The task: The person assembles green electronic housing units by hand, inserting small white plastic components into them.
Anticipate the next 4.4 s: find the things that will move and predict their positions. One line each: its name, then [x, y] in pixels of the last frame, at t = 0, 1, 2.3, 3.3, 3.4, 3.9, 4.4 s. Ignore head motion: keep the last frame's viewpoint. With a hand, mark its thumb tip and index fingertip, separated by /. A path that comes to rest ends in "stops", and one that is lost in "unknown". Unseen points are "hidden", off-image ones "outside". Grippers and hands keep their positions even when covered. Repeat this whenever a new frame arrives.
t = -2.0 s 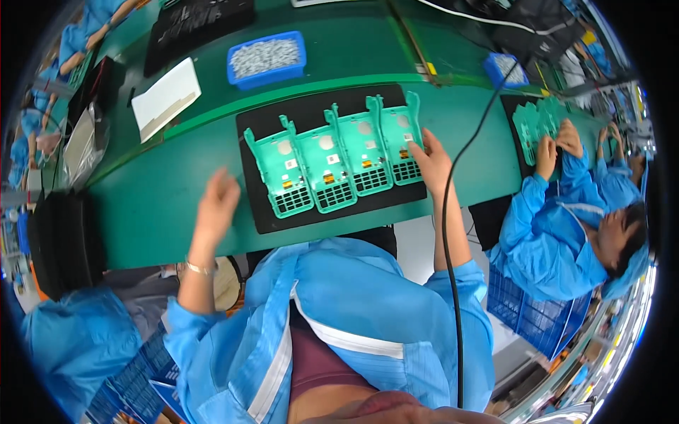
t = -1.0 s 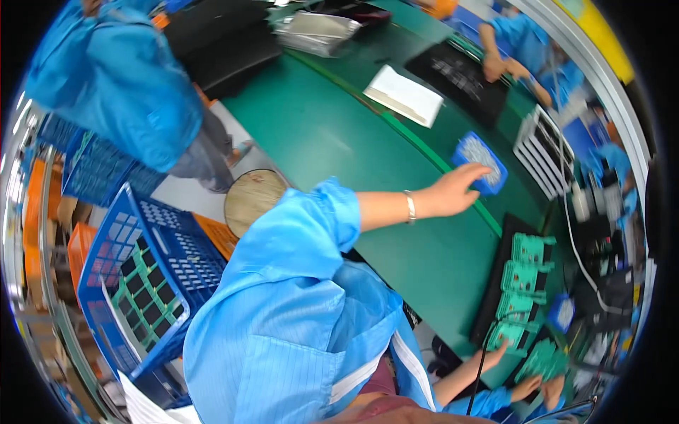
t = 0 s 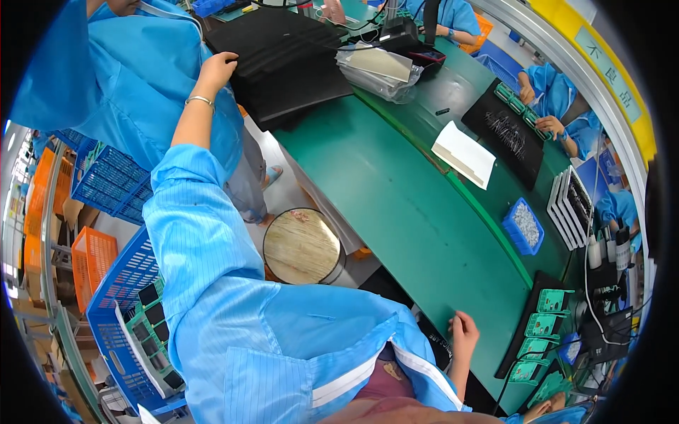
black foam mat: [281, 61] [301, 83] [388, 221] [370, 284] stops
green housing with screen: hidden hidden hidden [209, 317] [209, 317] [195, 316] [190, 350]
green housing with screen: hidden hidden hidden [194, 300] [194, 300] [184, 307] [168, 320]
left hand: [238, 63]/[236, 56] [294, 180]/[294, 167] [332, 252]/[312, 227] [185, 334]/[183, 326] [187, 329]/[182, 318] [173, 319]/[170, 316] [154, 350]/[141, 341]
right hand: [456, 319]/[456, 313] [369, 208]/[366, 188] [434, 281]/[435, 266] [384, 303]/[381, 297] [377, 301]/[375, 295] [333, 299]/[331, 295] [182, 347]/[154, 336]

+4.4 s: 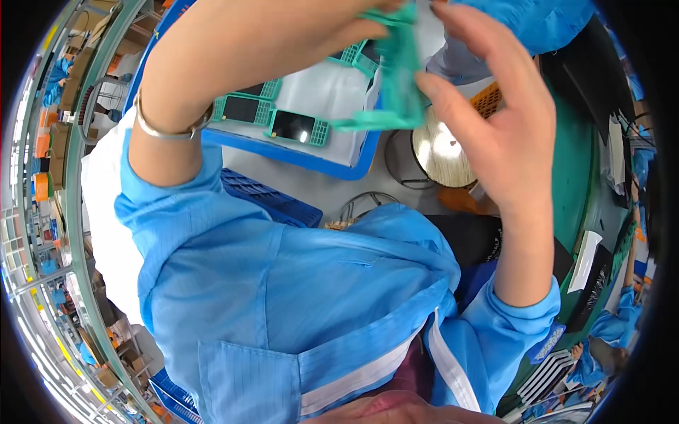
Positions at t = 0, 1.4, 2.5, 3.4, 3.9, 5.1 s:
green housing with screen: [395, 90] [478, 218] [457, 234] [451, 225] stops
green housing with screen: [398, 37] [508, 177] [486, 206] [479, 197] stops
green housing with screen: [368, 55] [368, 55] [369, 58] [320, 88] [346, 94] [318, 92]
left hand: [369, 23]/outside [303, 51]/[301, 43] [367, 53]/[365, 44] [316, 80]/[316, 87] [318, 66]/[329, 54] [291, 88]/[290, 78]
right hand: [443, 78]/[448, 19] [521, 226]/[525, 209] [488, 245]/[494, 233] [485, 235]/[489, 224] [486, 235]/[490, 224] [484, 229]/[488, 223]

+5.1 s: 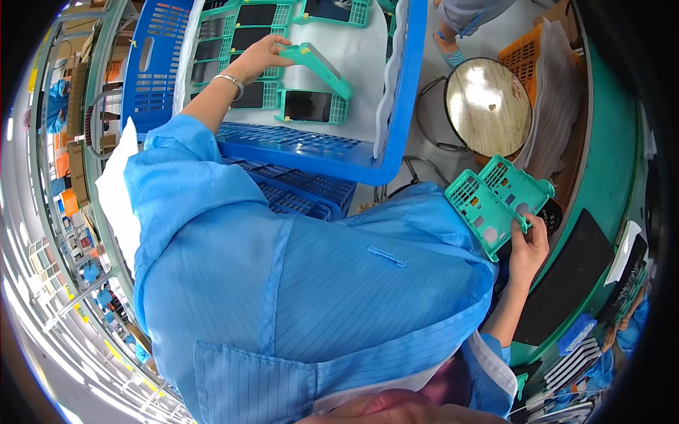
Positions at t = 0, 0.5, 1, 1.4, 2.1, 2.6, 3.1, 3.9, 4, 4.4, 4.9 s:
green housing with screen: [481, 212] [481, 206] [485, 214] [491, 232] [498, 250] [503, 249] [517, 255] [517, 255] [517, 255] [507, 254] [507, 254]
green housing with screen: [515, 189] [515, 185] [515, 193] [525, 209] [516, 222] [511, 219] [521, 225] [521, 225] [521, 225] [521, 225] [515, 228]
green housing with screen: [318, 69] [310, 71] [304, 68] [293, 34] outside [550, 168] [546, 160] [522, 147] [520, 148] [515, 154] [537, 167]
green housing with screen: [313, 107] [313, 107] [313, 107] [311, 67] [362, 34] [536, 208] [521, 197] [514, 180] [512, 181] [511, 190] [530, 204]
left hand: [289, 68]/[285, 57] [274, 85]/[271, 76] [265, 82]/[272, 59] [276, 48]/[273, 33] outside [562, 178]/[563, 172] [568, 165]/[576, 157] [520, 134]/[531, 127] [517, 140]/[528, 129] [469, 188]/[499, 187] [501, 179]/[522, 181]
right hand: [516, 223]/[521, 217] [514, 220]/[520, 213] [507, 226]/[515, 219] [523, 251]/[533, 248] [521, 259]/[530, 252] [520, 252]/[534, 236] [516, 246]/[527, 244] [525, 200]/[546, 206] [526, 204]/[544, 206] [509, 243]/[507, 255] [507, 242]/[509, 245]

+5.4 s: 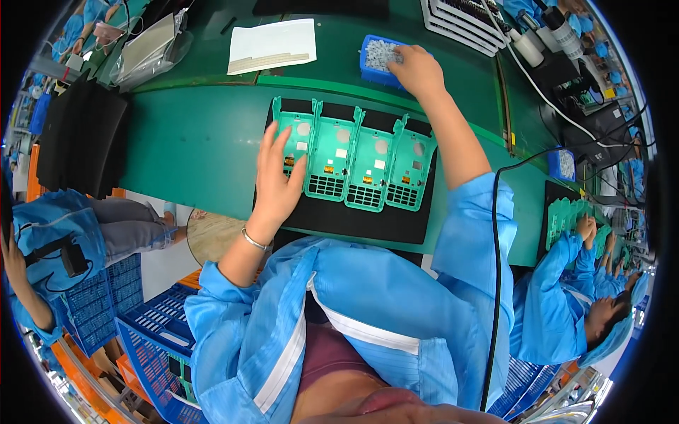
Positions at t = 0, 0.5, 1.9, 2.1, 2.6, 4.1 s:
left hand: [303, 157]/[286, 128] [364, 70]/[380, 72] [356, 138]/[371, 135] [358, 137]/[372, 134] [365, 143]/[377, 140] [384, 167]/[390, 164]
right hand: [398, 62]/[398, 52] [404, 70]/[400, 63] [365, 147]/[368, 141] [367, 146]/[372, 143] [371, 147]/[377, 147] [400, 170]/[399, 169]

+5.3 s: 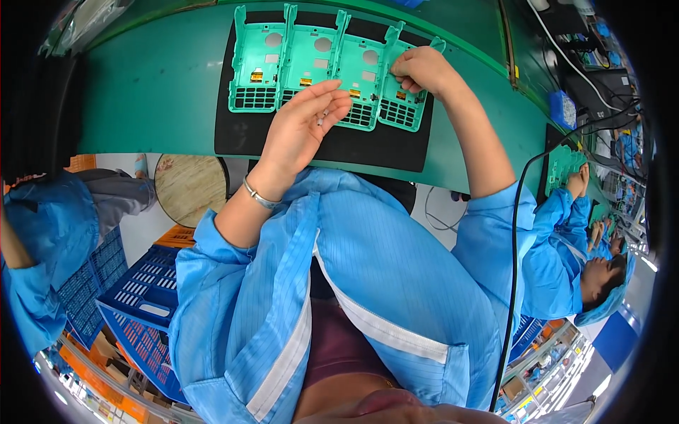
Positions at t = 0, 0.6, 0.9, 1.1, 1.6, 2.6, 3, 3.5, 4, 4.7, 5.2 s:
left hand: [325, 92]/[338, 81] [326, 78]/[338, 75] [329, 81]/[337, 78] [325, 79]/[329, 73] [326, 71]/[336, 68] [321, 77]/[331, 76] [313, 76]/[322, 73] [311, 72]/[323, 72] [289, 78]/[305, 66] [267, 78]/[284, 72] [270, 67]/[289, 62]
right hand: [394, 70]/[396, 75] [404, 87]/[393, 72] [398, 97]/[389, 79] [398, 95]/[387, 80] [362, 87]/[358, 76] [350, 80]/[350, 76] [349, 90]/[347, 84] [343, 86]/[343, 80] [361, 70]/[362, 72] [357, 68]/[363, 65] [369, 91]/[354, 71]

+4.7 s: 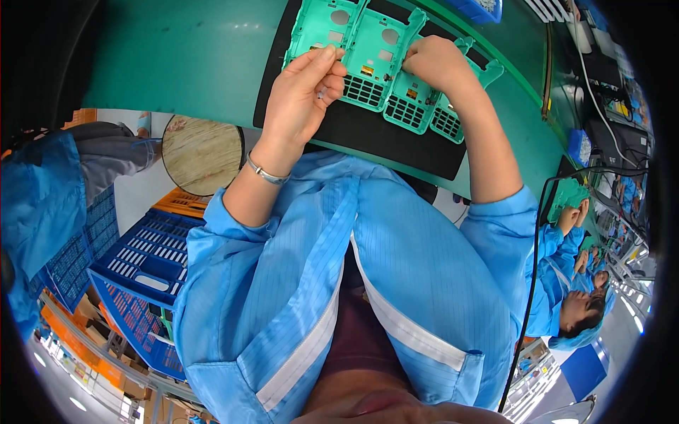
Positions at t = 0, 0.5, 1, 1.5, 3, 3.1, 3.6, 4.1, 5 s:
left hand: [324, 55]/[340, 52] [329, 44]/[347, 43] [317, 41]/[349, 41] [307, 44]/[329, 34] [272, 44]/[280, 37] [273, 44]/[280, 37] [276, 45]/[284, 37] [270, 49]/[282, 41] [282, 47]/[297, 40]
right hand: [407, 64]/[412, 61] [417, 90]/[407, 67] [367, 85]/[368, 80] [370, 55]/[373, 59] [367, 42]/[369, 45] [362, 45]/[367, 49] [373, 73]/[361, 47] [375, 69]/[361, 47] [317, 29]/[323, 30]

